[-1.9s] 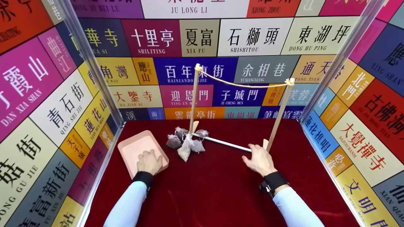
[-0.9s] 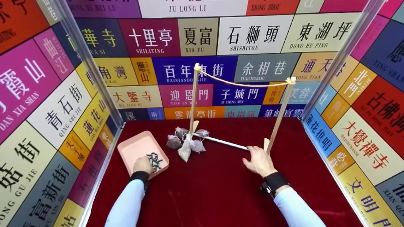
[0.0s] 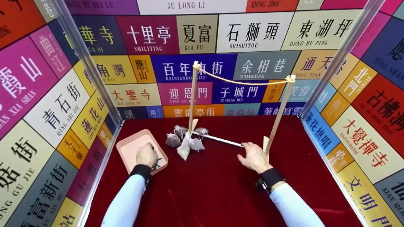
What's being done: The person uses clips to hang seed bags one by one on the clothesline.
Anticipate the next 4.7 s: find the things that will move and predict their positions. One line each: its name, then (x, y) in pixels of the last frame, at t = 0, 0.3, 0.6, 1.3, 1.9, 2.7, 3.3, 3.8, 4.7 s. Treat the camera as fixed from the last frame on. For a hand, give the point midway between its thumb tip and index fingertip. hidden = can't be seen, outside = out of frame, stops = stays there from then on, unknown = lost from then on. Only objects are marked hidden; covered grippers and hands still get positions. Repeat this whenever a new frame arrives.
dark seed bag: (172, 141) (172, 141) (172, 141) (172, 141) (172, 141) (177, 140) (192, 118) (202, 98) (204, 89)
dark teal clip: (153, 149) (164, 144) (175, 138) (205, 146) (215, 144) (220, 144) (221, 125) (217, 93) (207, 75)
left hand: (158, 147) (170, 142) (180, 136) (210, 138) (199, 134) (177, 131) (193, 105) (203, 84) (205, 69)
right hand: (244, 147) (240, 144) (235, 142) (215, 147) (224, 149) (230, 148) (233, 130) (230, 98) (219, 71)

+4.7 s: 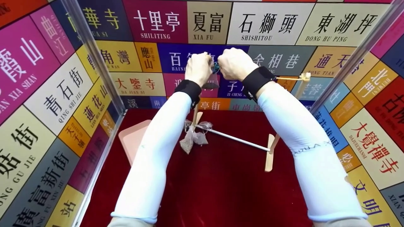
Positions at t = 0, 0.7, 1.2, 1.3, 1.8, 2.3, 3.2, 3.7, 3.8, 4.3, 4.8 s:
dark seed bag: (212, 82) (214, 87) (214, 89) stops
dark teal clip: (216, 67) (217, 74) (215, 78) stops
dark teal clip: hidden hidden hidden hidden hidden hidden hidden hidden hidden (156, 141) (168, 134)
left hand: (215, 62) (217, 65) (216, 70) (215, 71) (197, 88) (171, 116) (160, 150) (161, 151) (161, 149) (162, 141) (174, 130)
right hand: (230, 65) (227, 75) (237, 96) (238, 101) (247, 113) (253, 123) (256, 137) (256, 141) (256, 141) (254, 142) (245, 141)

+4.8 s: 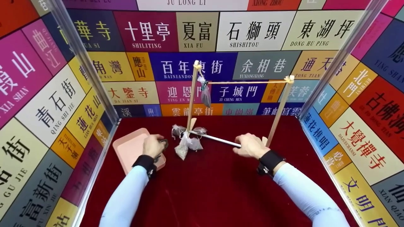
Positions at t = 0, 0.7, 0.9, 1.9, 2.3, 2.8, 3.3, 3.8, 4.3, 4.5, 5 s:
beige seed bag: (182, 149) (182, 149) (182, 149) (182, 149) (183, 154) (182, 152) (183, 154) (181, 147) (206, 117) (212, 110) (212, 105)
dark teal clip: (162, 141) (198, 135) (203, 139) (222, 136) (222, 139) (225, 142) (227, 142) (229, 137) (230, 106) (228, 87) (226, 82)
left hand: (169, 137) (201, 130) (206, 130) (188, 128) (192, 135) (185, 132) (189, 141) (188, 128) (210, 100) (215, 89) (216, 82)
right hand: (239, 144) (217, 143) (213, 142) (233, 139) (234, 142) (235, 144) (238, 145) (241, 141) (244, 108) (242, 90) (241, 81)

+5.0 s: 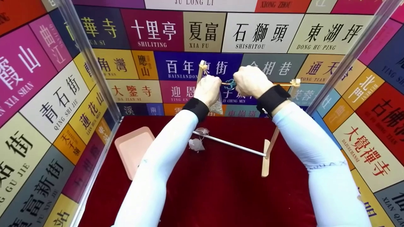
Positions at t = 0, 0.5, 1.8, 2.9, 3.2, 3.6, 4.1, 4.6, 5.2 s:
dark teal clip: (230, 84) (224, 88) (225, 94) stops
dark teal clip: hidden hidden hidden hidden hidden hidden hidden (149, 150) (152, 140)
left hand: (221, 83) (220, 83) (221, 92) (175, 120) (159, 131) (151, 150) (153, 158) (152, 149) (154, 140)
right hand: (246, 83) (237, 84) (238, 103) (251, 122) (253, 126) (255, 131) (255, 135) (253, 137) (252, 139)

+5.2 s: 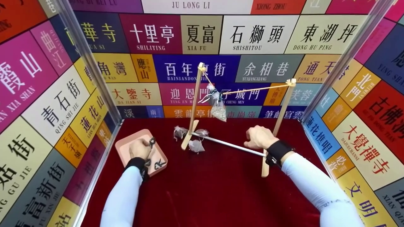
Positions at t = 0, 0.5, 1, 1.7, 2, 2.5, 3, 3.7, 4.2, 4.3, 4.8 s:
grayish white seed bag: (196, 146) (196, 146) (196, 146) (196, 146) (196, 146) (197, 146) (197, 146) (205, 151) (231, 116) (233, 109) (228, 110)
dark teal clip: (152, 143) (161, 144) (187, 135) (212, 141) (211, 139) (215, 147) (231, 147) (237, 146) (241, 140) (242, 134) (244, 91)
left hand: (154, 142) (165, 141) (188, 131) (216, 132) (216, 134) (214, 139) (195, 137) (210, 134) (237, 101) (238, 97) (232, 92)
right hand: (251, 139) (244, 141) (229, 142) (216, 133) (217, 133) (225, 146) (239, 145) (246, 142) (251, 136) (254, 130) (257, 90)

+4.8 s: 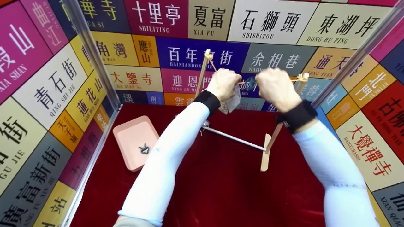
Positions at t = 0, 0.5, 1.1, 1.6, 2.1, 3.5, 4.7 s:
dark teal clip: (252, 83) (244, 83) (240, 89) (243, 91) (237, 92) stops
dark teal clip: (144, 149) (144, 149) (144, 149) (144, 149) hidden (149, 149) (170, 133)
left hand: (239, 83) (239, 81) (239, 85) (230, 82) (189, 95) (153, 150) (179, 131)
right hand: (267, 83) (257, 75) (248, 88) (250, 93) (259, 108) (257, 136) (248, 139)

